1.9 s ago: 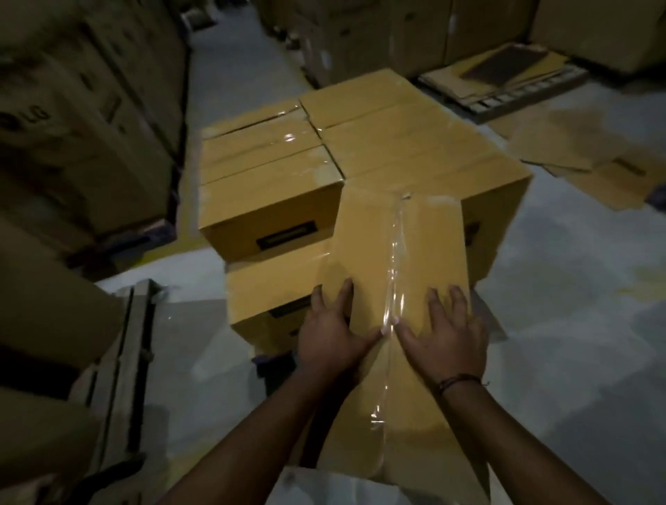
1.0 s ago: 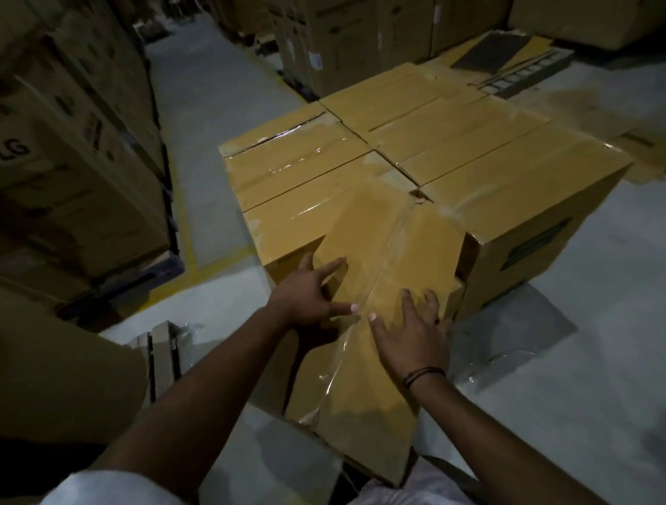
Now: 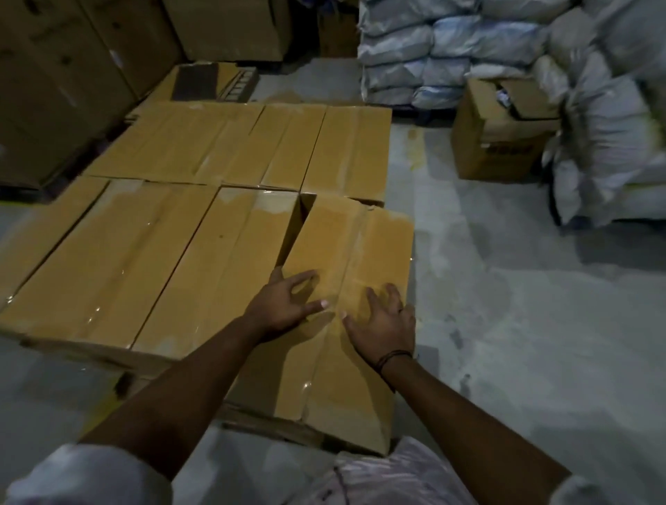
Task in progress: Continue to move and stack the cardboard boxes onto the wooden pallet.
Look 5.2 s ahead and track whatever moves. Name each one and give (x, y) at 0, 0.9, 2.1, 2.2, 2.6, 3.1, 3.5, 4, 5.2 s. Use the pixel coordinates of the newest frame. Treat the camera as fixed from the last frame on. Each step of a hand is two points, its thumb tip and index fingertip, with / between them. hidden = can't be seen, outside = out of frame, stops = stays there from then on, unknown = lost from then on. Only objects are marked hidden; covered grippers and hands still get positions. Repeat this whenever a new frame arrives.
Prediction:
long taped brown cardboard box: (334, 312) (337, 298) (331, 282) (330, 283) (331, 275) (333, 275) (334, 280) (335, 286) (310, 309)
left hand: (331, 303)/(316, 271) (289, 302)/(289, 281) (245, 397)/(250, 336) (244, 394)/(250, 336) (247, 374)/(246, 342) (251, 373)/(245, 346) (273, 339)/(269, 309) (282, 316)/(275, 278) (317, 236)/(301, 216)
right hand: (346, 313)/(370, 292) (317, 307)/(345, 278) (322, 408)/(324, 356) (324, 408)/(324, 356) (329, 390)/(326, 343) (319, 389)/(326, 343) (324, 360)/(345, 324) (340, 335)/(374, 312) (381, 194)/(392, 203)

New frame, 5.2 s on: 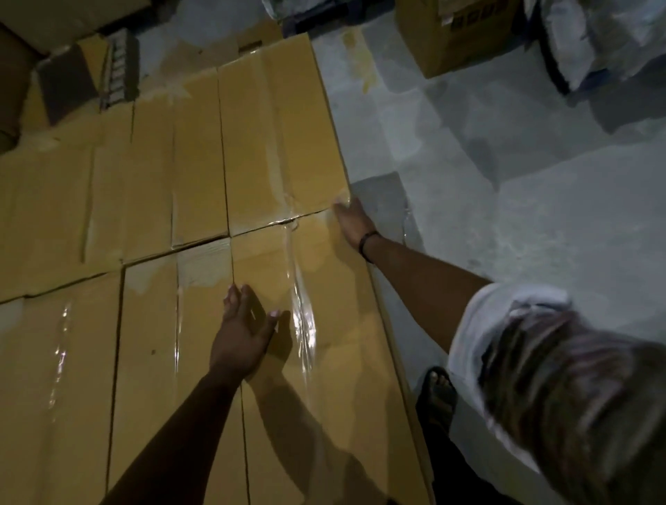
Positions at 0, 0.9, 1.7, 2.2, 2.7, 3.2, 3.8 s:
long taped brown cardboard box: (314, 359) (334, 327) (330, 338) (306, 344) stops
left hand: (276, 314)/(242, 283) (275, 469)/(247, 413) outside/(243, 497) (332, 469)/(278, 415) (393, 316)/(340, 286) (372, 218)/(328, 196) (348, 184)/(321, 170)
right hand: (343, 200)/(363, 199) (337, 466)/(362, 410) outside/(354, 473) (400, 413)/(405, 382) (468, 290)/(462, 278) (418, 217)/(410, 233) (358, 170)/(358, 185)

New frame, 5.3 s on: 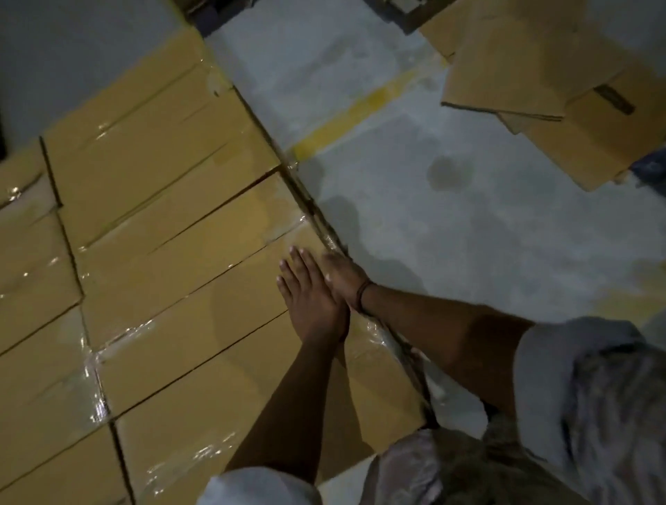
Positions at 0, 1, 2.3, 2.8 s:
left hand: (333, 280)/(301, 254) (275, 173)/(252, 159) (241, 85)/(213, 78) (309, 123)/(280, 140)
right hand: (326, 262)/(325, 263) (308, 120)/(313, 140) (215, 82)/(228, 104) (269, 96)/(246, 92)

